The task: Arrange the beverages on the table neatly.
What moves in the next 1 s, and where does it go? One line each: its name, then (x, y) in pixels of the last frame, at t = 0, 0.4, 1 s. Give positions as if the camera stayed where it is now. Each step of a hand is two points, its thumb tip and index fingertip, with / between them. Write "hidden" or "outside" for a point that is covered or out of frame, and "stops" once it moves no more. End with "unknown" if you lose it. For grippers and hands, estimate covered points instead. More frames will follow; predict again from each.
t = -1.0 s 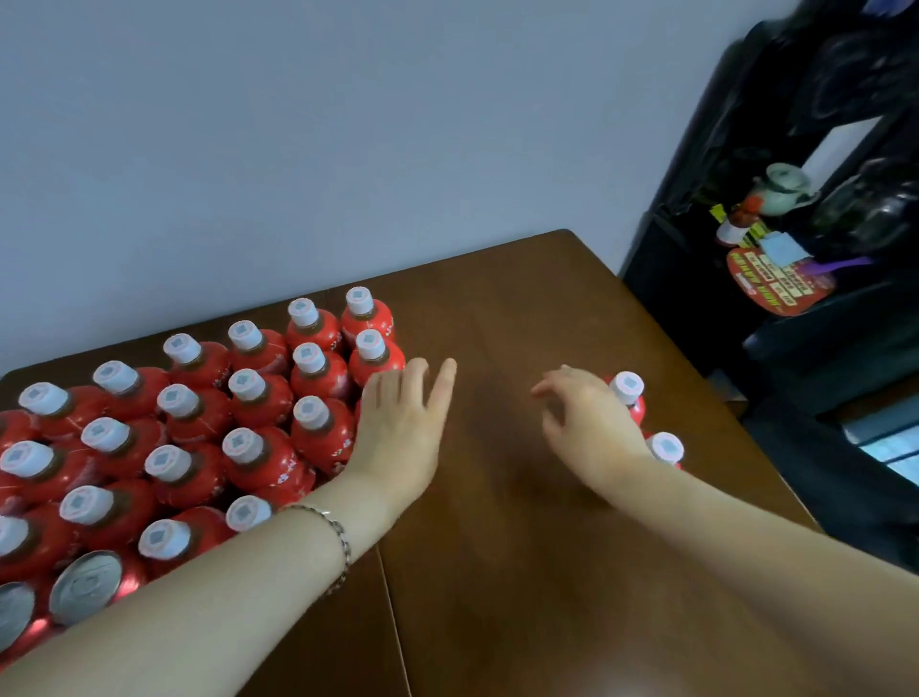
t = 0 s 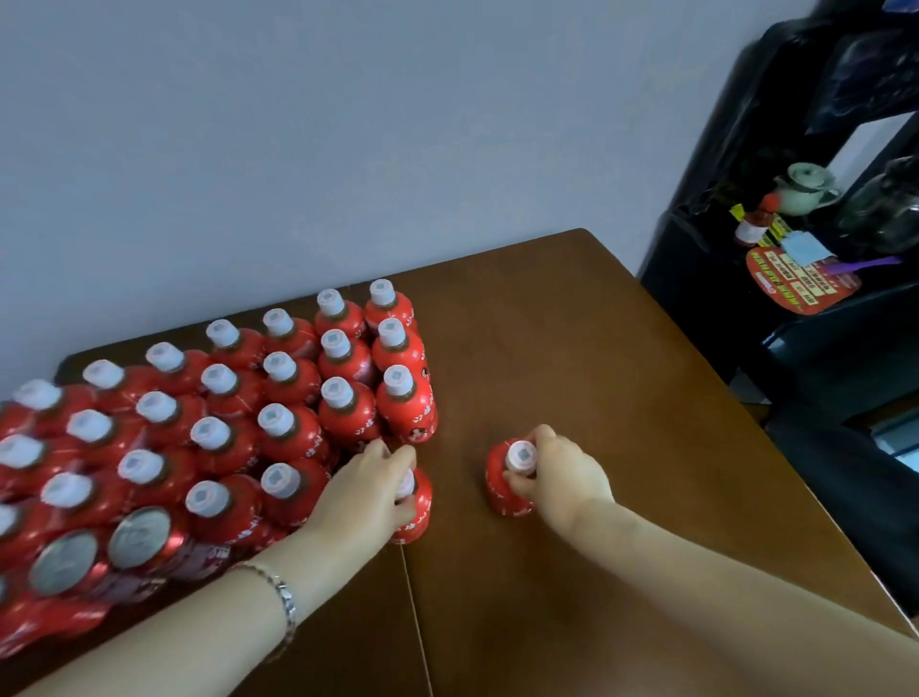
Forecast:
red bottle with white cap: (409, 504) (360, 470) (358, 470)
red bottle with white cap: (513, 476) (395, 458) (401, 457)
left hand: (418, 482)/(418, 455) (352, 499)/(355, 453) (355, 519)/(363, 441)
right hand: (510, 467)/(528, 445) (397, 444)/(423, 404) (404, 491)/(441, 452)

